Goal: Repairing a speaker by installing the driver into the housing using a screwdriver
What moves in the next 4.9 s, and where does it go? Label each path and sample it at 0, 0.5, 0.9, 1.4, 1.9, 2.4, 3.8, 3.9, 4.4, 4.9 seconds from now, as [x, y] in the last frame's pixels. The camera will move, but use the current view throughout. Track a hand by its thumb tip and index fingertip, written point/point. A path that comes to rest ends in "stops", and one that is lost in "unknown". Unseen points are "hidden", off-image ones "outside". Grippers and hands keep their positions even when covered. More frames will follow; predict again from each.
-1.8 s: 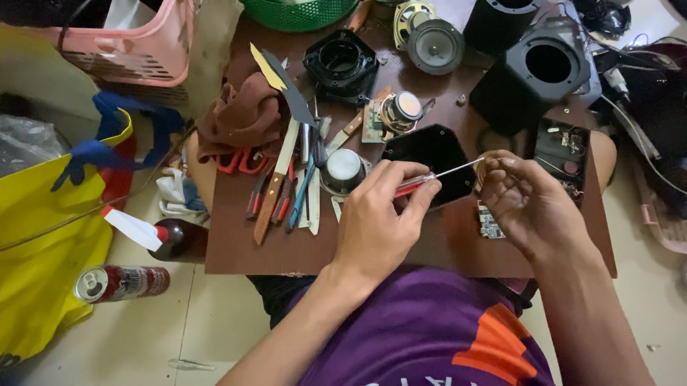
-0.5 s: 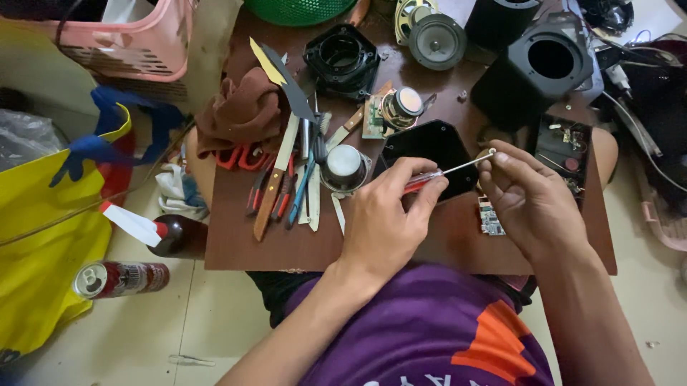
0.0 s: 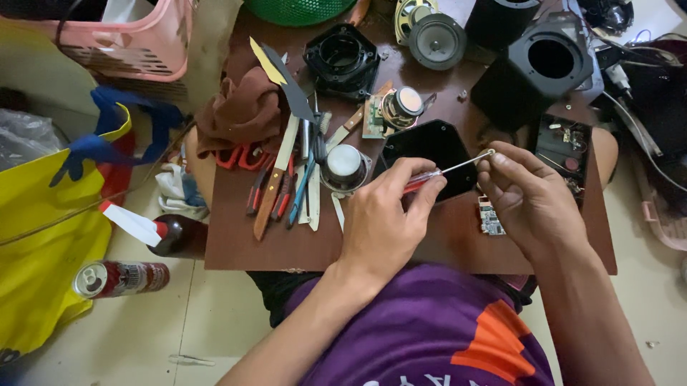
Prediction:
red-handled screwdriver: [437, 174] [428, 176] [406, 176] [380, 159] [401, 153] [406, 155] hidden hidden hidden hidden
black speaker housing with driver inside: [432, 157] [432, 157] [432, 157] [432, 157] [436, 163] [438, 166] [424, 165] stops
small silver screw: [491, 152] [477, 150] [453, 146] [413, 146] hidden hidden hidden hidden hidden hidden
left hand: [438, 185]/[430, 170] [431, 184]/[423, 173] [411, 186]/[404, 172] [385, 158]/[377, 154] [396, 155]/[382, 156] [410, 155]/[398, 152] [388, 149]/[376, 156] [389, 150]/[376, 156] [382, 149]/[370, 152] [389, 163]/[381, 160]
right hand: [505, 157]/[496, 146] [489, 155]/[484, 143] [464, 153]/[455, 139] [472, 150]/[470, 135] [410, 219]/[478, 141] [396, 215]/[481, 150] [389, 214]/[452, 150] stops

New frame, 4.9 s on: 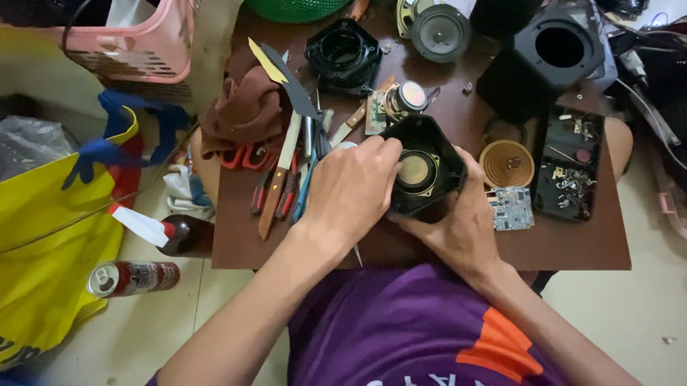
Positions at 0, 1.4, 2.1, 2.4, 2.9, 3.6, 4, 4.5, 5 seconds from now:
black speaker housing with driver inside: [421, 165] [421, 173] [417, 173] [414, 175] [415, 171] [416, 169] [415, 172] stops
left hand: [392, 164]/[384, 161] [393, 157]/[395, 151] [386, 156]/[368, 145] [377, 166]/[383, 152] [366, 160]/[369, 144] [377, 163]/[379, 150] [389, 157]/[363, 144] [368, 158]/[369, 150] [388, 154]/[361, 142]
right hand: [396, 216]/[454, 149] [395, 222]/[445, 146] [397, 223]/[445, 147] [399, 223]/[445, 149] [401, 220]/[446, 144] [401, 218]/[447, 142] [404, 220]/[442, 143] [410, 220]/[442, 141] [405, 224]/[439, 146]

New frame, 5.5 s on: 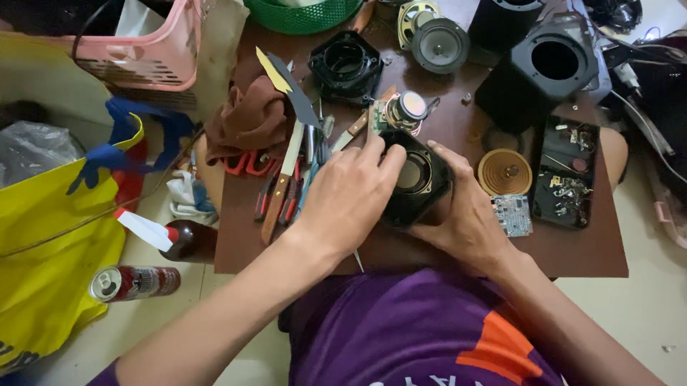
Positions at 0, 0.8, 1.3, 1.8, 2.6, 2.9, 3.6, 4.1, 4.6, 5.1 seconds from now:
red-handled screwdriver: hidden hidden hidden hidden hidden hidden hidden hidden [371, 156] [357, 162]
black speaker housing with driver inside: [413, 177] [413, 172] [413, 172] [411, 171] [412, 166] [419, 161] [420, 160] [419, 160] stops
left hand: [385, 168]/[387, 158] [393, 154]/[363, 152] [374, 161]/[376, 142] [368, 157]/[372, 141] [373, 160]/[368, 142] [403, 147]/[386, 128] [410, 147]/[395, 145] [403, 142]/[390, 145] [360, 143]/[364, 155] [343, 156]/[347, 165]
right hand: [407, 225]/[437, 147] [419, 220]/[435, 139] [412, 224]/[437, 139] [418, 224]/[433, 140] [415, 220]/[441, 137] [408, 216]/[444, 133] [410, 216]/[443, 131] [409, 215]/[444, 129] [410, 223]/[451, 132] [459, 158]/[464, 146]

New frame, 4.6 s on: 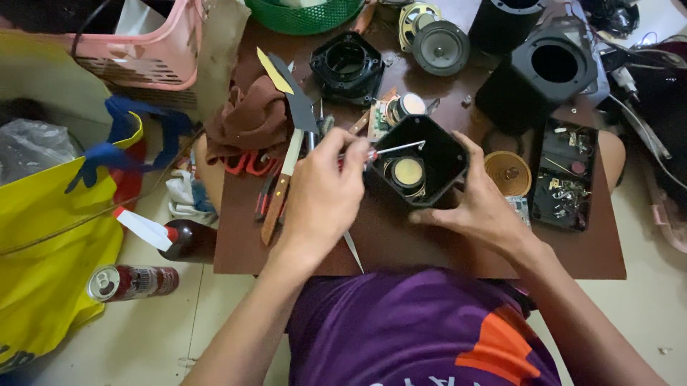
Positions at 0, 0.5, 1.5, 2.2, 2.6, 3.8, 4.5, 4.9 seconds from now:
red-handled screwdriver: [371, 155] [357, 161] [348, 160] [352, 163] [359, 171] stops
left hand: [361, 142]/[365, 154] [343, 155]/[347, 164] [331, 155]/[342, 165] [336, 156]/[345, 165] [346, 161]/[355, 172] stops
right hand: [411, 222]/[451, 131] [460, 157]/[465, 145] [481, 142]/[485, 143] [588, 194]/[598, 193] [575, 200]/[576, 186] [578, 202]/[584, 191] [571, 202]/[576, 195] [587, 173]/[597, 175]

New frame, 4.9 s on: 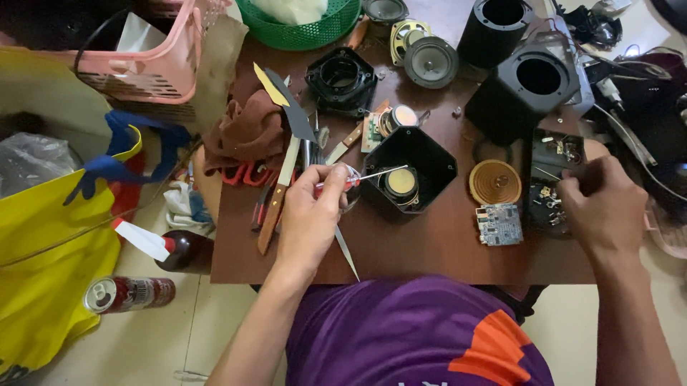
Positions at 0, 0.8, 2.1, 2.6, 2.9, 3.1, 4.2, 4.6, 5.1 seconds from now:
red-handled screwdriver: [354, 180] [373, 187] [387, 191] [388, 186] [399, 188] [399, 188] [400, 183] [375, 170] [377, 150]
small silver screw: hidden hidden hidden [473, 164] [464, 168] [463, 168] [457, 154] [428, 138] [412, 142]
left hand: [340, 171]/[350, 180] [377, 193]/[375, 184] [378, 194]/[383, 197] [383, 189]/[387, 188] [397, 191]/[399, 188] [398, 192]/[399, 189] [397, 193]/[385, 186] [373, 178]/[362, 175] [378, 154]/[368, 151]
right hand: [570, 178]/[580, 180] [464, 164]/[462, 154] [491, 173]/[486, 164] [486, 165]/[476, 162] [476, 171]/[468, 160] [473, 172]/[465, 161] [469, 156]/[460, 150] [470, 142]/[468, 125] [386, 223]/[445, 155]

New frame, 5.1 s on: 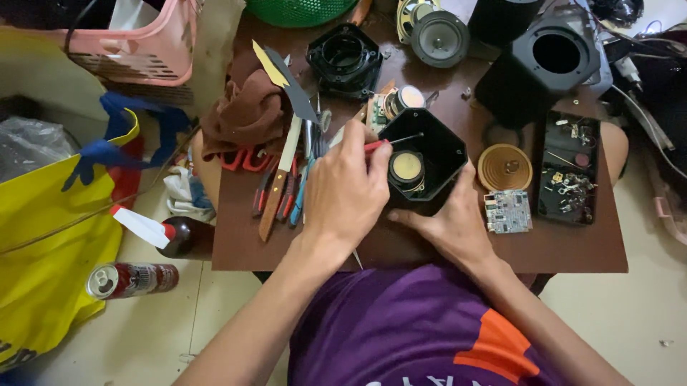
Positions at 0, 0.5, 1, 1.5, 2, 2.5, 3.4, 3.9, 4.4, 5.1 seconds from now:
red-handled screwdriver: [383, 144] [393, 143] [395, 148] [396, 151] hidden hidden hidden hidden hidden hidden
black speaker housing with driver inside: [421, 155] [425, 160] [421, 164] [421, 166] [420, 172] [416, 163] [415, 167] [414, 170] stops
left hand: [384, 148]/[374, 145] [400, 147]/[384, 137] [400, 152]/[386, 147] [401, 156]/[388, 150] [402, 161]/[408, 147] [406, 152]/[403, 134] [402, 140]/[379, 123] [404, 153]/[388, 133] [389, 165]/[390, 140] [399, 160]/[376, 140]
right hand: [392, 219]/[454, 149] [390, 206]/[450, 140] [394, 211]/[447, 140] [393, 213]/[447, 142] [397, 223]/[445, 140] [420, 215]/[433, 121] [428, 220]/[421, 125] [430, 222]/[421, 124] [425, 227]/[417, 132] [422, 227]/[414, 129]

